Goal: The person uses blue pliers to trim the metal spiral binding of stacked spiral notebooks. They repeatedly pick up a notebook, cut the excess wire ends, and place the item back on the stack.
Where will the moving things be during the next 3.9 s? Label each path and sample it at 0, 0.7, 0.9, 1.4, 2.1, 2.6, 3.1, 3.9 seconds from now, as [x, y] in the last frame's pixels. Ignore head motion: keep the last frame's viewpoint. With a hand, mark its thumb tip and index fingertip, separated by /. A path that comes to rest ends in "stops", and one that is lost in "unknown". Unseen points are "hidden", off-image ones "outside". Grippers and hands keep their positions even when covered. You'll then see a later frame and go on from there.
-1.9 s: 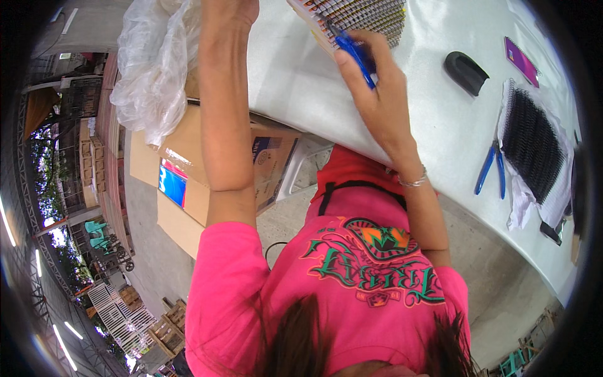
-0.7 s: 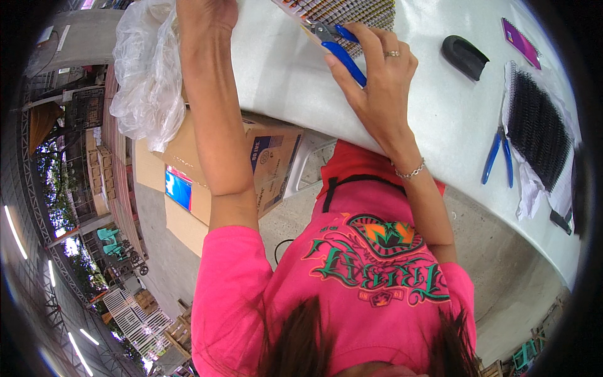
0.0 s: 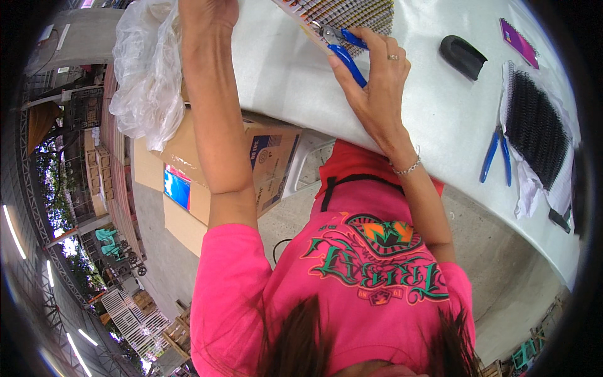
blue-handled cutting pliers: [341, 45] [340, 45] [334, 57] [340, 47] [343, 50] stops
right hand: [327, 63]/[350, 33] [326, 59]/[343, 33] [337, 57]/[333, 49] [326, 64]/[349, 35] [332, 66]/[351, 37] [336, 64]/[352, 41] [331, 67]/[350, 40] [335, 68]/[345, 50]

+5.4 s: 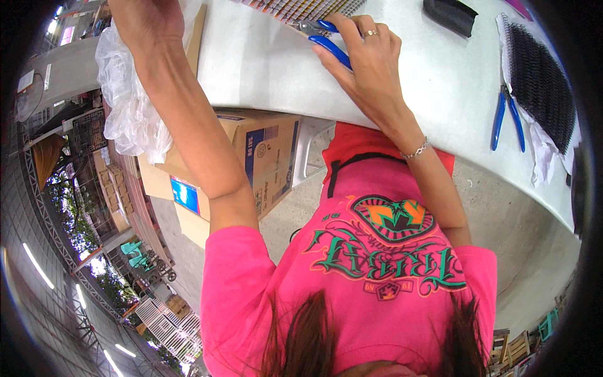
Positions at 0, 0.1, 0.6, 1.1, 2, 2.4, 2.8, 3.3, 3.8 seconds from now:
blue-handled cutting pliers: [322, 36] [321, 35] [321, 53] [325, 39] [329, 42] [329, 43] [340, 42] [332, 44] [338, 43]
right hand: [315, 52]/[329, 20] [314, 53]/[327, 21] [314, 52]/[314, 42] [318, 52]/[330, 23] [320, 57]/[331, 29] [319, 54]/[334, 32] [330, 56]/[343, 33] [326, 57]/[335, 30] [332, 53]/[342, 35]

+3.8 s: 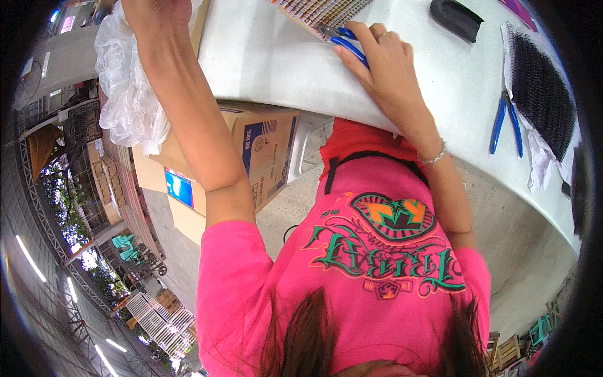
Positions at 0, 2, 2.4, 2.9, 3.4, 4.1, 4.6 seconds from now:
blue-handled cutting pliers: [343, 40] [348, 44] [347, 47] [356, 59] [348, 48] [348, 45] [343, 45]
right hand: [336, 49]/[347, 32] [335, 51]/[350, 39] [338, 56]/[355, 41] [336, 53]/[346, 47] [341, 57]/[356, 43] [342, 53]/[359, 43] [336, 53]/[353, 43]

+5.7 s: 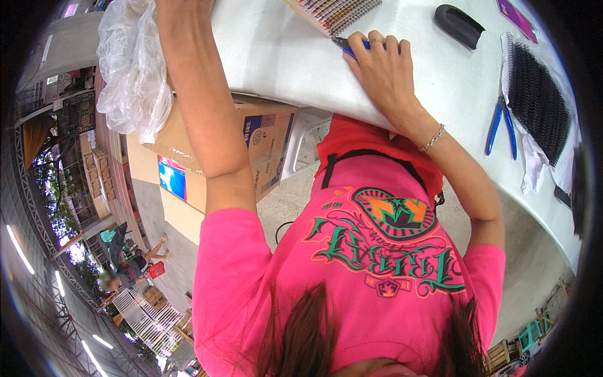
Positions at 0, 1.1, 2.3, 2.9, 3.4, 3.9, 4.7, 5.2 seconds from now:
blue-handled cutting pliers: [351, 47] [461, 5] [481, 41] stops
stack of spiral notebooks with yellow-orange cover: [332, 11] [332, 11] [332, 11] [332, 11] [332, 11] [332, 11] outside outside
right hand: [350, 52]/[359, 41] [446, 6]/[456, 2] [434, 114]/[430, 105] [429, 118]/[433, 102] [393, 144]/[392, 117] [421, 52]/[389, 39] outside outside

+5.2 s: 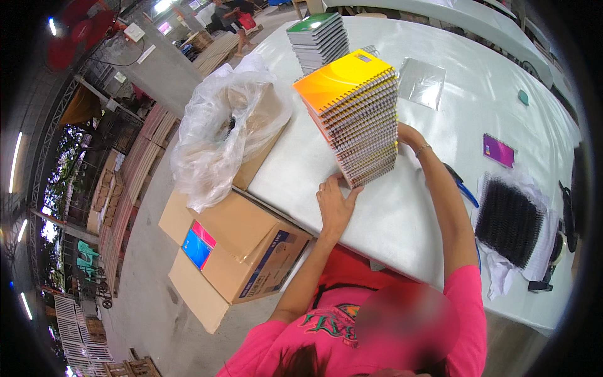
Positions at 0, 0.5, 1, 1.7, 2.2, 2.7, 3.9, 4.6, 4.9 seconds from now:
stack of spiral notebooks with yellow-orange cover: [356, 115] [360, 117] [382, 112] [366, 122] [360, 119] [365, 119] [357, 118] [348, 113] [347, 109]
left hand: [361, 189]/[340, 175] [349, 178]/[331, 164] [349, 156]/[337, 149] [355, 128]/[351, 123] [348, 123]/[346, 114] [338, 74]/[356, 67] [333, 75]/[360, 75] [313, 85]/[333, 85] [315, 97]/[332, 97]
right hand: [373, 135]/[367, 123] [396, 149]/[390, 138] [409, 193]/[407, 166] [364, 216]/[378, 186] [366, 208]/[376, 184] [435, 111]/[403, 95] [428, 110]/[390, 112] [427, 122]/[413, 112] [404, 137]/[416, 125]

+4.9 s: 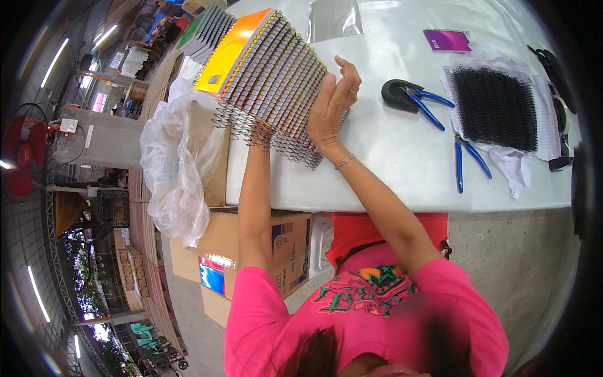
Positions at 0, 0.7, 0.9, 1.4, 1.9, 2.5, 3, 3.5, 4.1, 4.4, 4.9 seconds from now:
blue-handled cutting pliers: [424, 101] [424, 101] [424, 101] [424, 101] [424, 101] [424, 101] [438, 100] [437, 62] [262, 94] [254, 92] [255, 93]
left hand: [244, 87]/[260, 78] [245, 88]/[263, 79] [239, 86]/[259, 76] [237, 77]/[261, 67] [214, 70]/[248, 57] [204, 49]/[249, 36] [150, 107]/[182, 68] [194, 155]/[189, 136] [233, 115]/[213, 104] [236, 111]/[222, 100] [235, 110]/[225, 100]
right hand: [328, 77]/[336, 59] [345, 75]/[341, 61] [356, 70]/[340, 56] [332, 63]/[326, 49] [334, 40]/[329, 22] [250, 43]/[258, 7] [384, 97]/[396, 69] [438, 80]/[437, 57] [295, 107]/[277, 59] [283, 102]/[273, 58] [283, 102]/[284, 69]

